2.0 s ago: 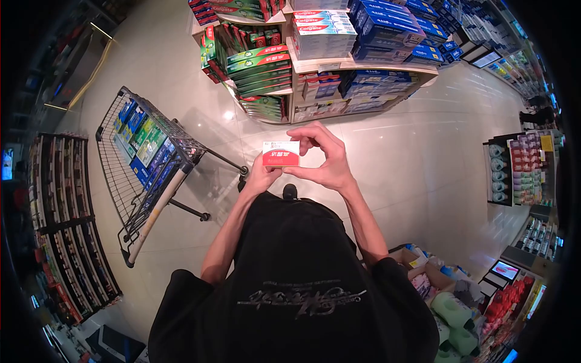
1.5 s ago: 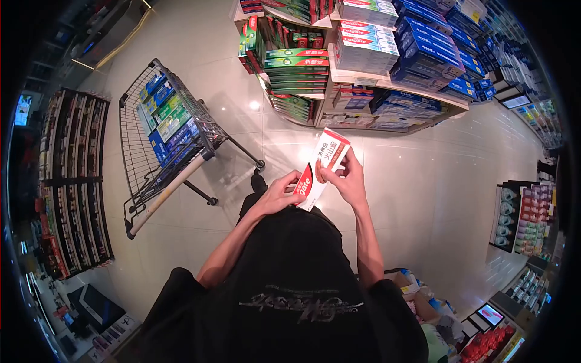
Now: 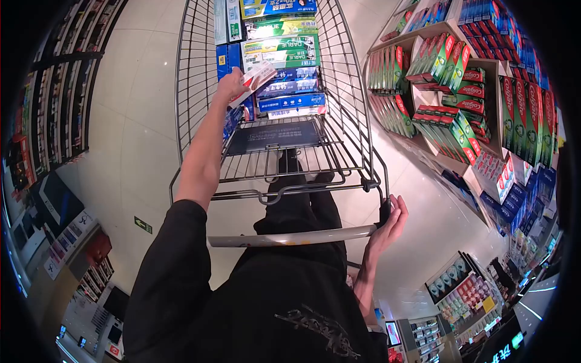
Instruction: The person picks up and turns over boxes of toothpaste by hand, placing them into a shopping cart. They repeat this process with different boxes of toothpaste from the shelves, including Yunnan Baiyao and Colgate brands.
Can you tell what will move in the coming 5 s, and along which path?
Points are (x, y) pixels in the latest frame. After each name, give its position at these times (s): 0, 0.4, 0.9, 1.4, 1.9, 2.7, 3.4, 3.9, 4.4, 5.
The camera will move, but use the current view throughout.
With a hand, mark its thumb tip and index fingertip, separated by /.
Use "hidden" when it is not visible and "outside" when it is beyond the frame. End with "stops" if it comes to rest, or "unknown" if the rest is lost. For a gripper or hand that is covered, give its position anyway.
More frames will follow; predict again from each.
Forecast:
white and red Colgate toothpaste box: (253, 84) (242, 99) (250, 98) (287, 153) stops
wire shopping cart: (275, 113) (271, 109) (284, 103) (391, 188) (363, 257) (320, 178) outside outside outside hidden
left hand: (249, 90)/(239, 74) (243, 102)/(232, 99) (249, 101)/(239, 100) (287, 171)/(285, 148) (321, 240)/(301, 239) (270, 176)/(247, 166) outside outside outside outside
right hand: (399, 210)/(399, 198) (399, 210)/(398, 198) (397, 209)/(397, 198) (394, 212)/(398, 202) (341, 233)/(337, 228) (326, 246)/(324, 244) (315, 227)/(311, 230) (298, 218)/(297, 219) (341, 187)/(339, 188) (347, 183)/(345, 185)

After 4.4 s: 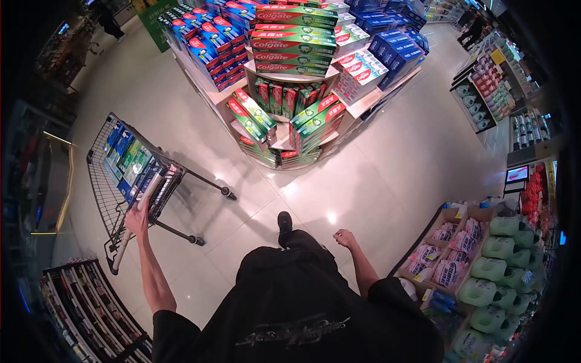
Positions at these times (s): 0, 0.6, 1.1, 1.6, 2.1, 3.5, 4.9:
wire shopping cart: (131, 174) (129, 163) (118, 161) (102, 161) (110, 145) (106, 144) (106, 144)
green Colgate toothpaste box: hidden hidden (308, 109) (308, 109) (301, 109) (198, 134) (196, 137)
left hand: (146, 198)/(138, 205) (139, 184)/(130, 189) (138, 169)/(131, 179) (136, 164)/(129, 177) (138, 161)/(130, 173) (162, 142)/(165, 120) (157, 149)/(158, 123)
right hand: (333, 235)/(335, 235) (330, 231)/(333, 231) (287, 210)/(291, 208) (266, 154)/(275, 137) (262, 134)/(273, 123) (229, 125)/(231, 127) (232, 136)/(236, 120)

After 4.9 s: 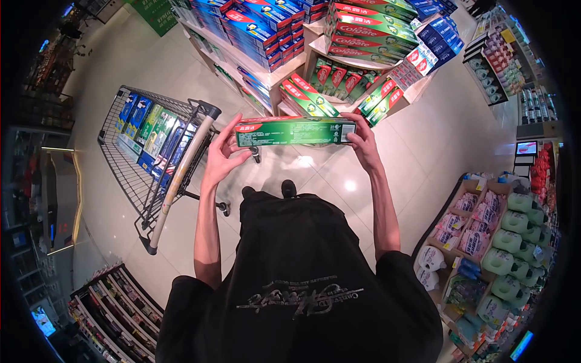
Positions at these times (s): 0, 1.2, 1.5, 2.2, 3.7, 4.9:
left hand: (250, 150)/(241, 116) (247, 135)/(243, 123) (257, 152)/(251, 119) (248, 138)/(249, 127) (288, 155)/(273, 122) (239, 147)/(251, 126)
right hand: (347, 135)/(343, 116) (344, 130)/(339, 118) (352, 124)/(342, 120) (357, 120)/(348, 134) (304, 161)/(304, 140) (325, 149)/(334, 119)

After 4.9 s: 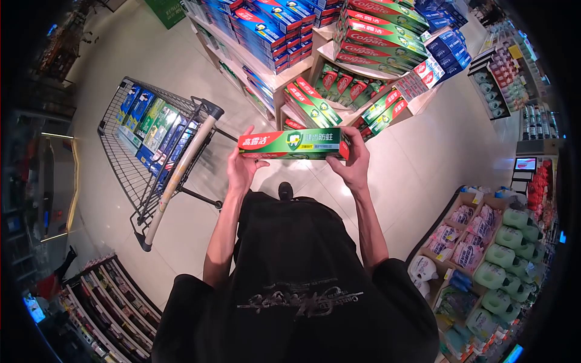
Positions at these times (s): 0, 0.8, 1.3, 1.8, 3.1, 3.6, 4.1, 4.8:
wire shopping cart: (158, 143) (158, 143) (158, 143) (158, 143) (133, 140) (145, 136) (145, 133) (141, 135)
green Colgate toothpaste box: (290, 142) (293, 160) (271, 188) (294, 150) (103, 137) (118, 133) (119, 130) (120, 73)
left hand: (241, 149)/(254, 128) (257, 150)/(274, 160) (273, 160)/(282, 164) (253, 153)/(272, 165) (115, 139)/(105, 149) (127, 133)/(118, 137) (129, 133)/(123, 132) (161, 184)/(152, 166)
right hand: (326, 158)/(337, 129) (286, 182)/(299, 124) (287, 195)/(274, 166) (292, 179)/(300, 146) (186, 114)/(193, 95) (191, 110)/(201, 98) (189, 109)/(200, 97) (201, 113)/(203, 95)

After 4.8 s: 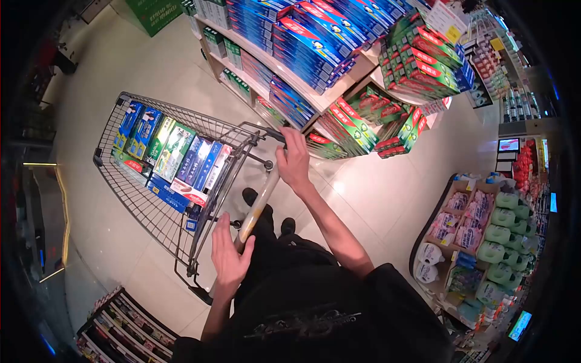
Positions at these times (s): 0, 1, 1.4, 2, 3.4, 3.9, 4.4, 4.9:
wire shopping cart: (186, 172) (179, 186) (142, 144) (117, 95) (128, 70) (120, 70) stops
blue Colgate toothpaste box: hidden hidden hidden (291, 96) (283, 91) (246, 83) (161, 64) (179, 51)
left hand: (249, 236)/(227, 216) (210, 225)/(196, 235) (161, 176)/(149, 184) (125, 111)/(117, 119) (121, 95)/(113, 104) (117, 93)/(111, 87) (159, 87)/(160, 60) (168, 74)/(162, 53)
right hand: (280, 147)/(283, 126) (333, 245)/(333, 247) (315, 235)/(317, 237) (283, 178)/(292, 169) (297, 105)/(303, 108) (261, 98)/(265, 83) (187, 84)/(191, 60) (231, 50)/(234, 44)

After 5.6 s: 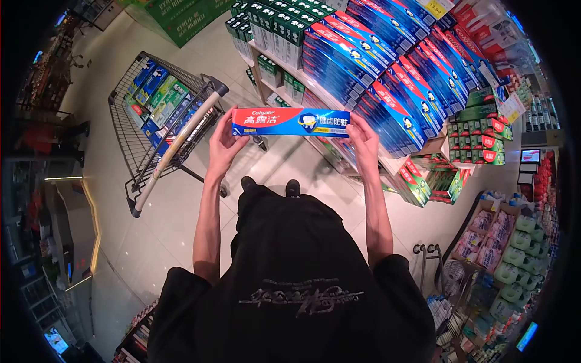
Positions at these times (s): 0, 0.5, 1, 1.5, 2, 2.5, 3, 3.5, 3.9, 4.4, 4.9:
blue Colgate toothpaste box: (291, 123) (285, 131) (283, 135) (288, 129) (290, 126) (295, 126) (298, 129) (322, 130) (321, 129) (293, 131) (303, 157)
left hand: (249, 137)/(236, 107) (246, 145)/(234, 117) (240, 154)/(233, 129) (244, 150)/(234, 126) (245, 142)/(235, 109) (246, 130)/(235, 110) (252, 135)/(237, 109) (272, 142)/(267, 108) (273, 138)/(266, 105) (260, 135)/(235, 99) (304, 178)/(291, 127)
right hand: (349, 126)/(349, 112) (337, 142)/(340, 116) (335, 143)/(338, 120) (351, 133)/(344, 115) (349, 135)/(346, 118) (351, 142)/(351, 114) (342, 143)/(342, 124) (361, 151)/(370, 127) (360, 149)/(370, 123) (334, 161)/(337, 127) (291, 166)/(287, 143)

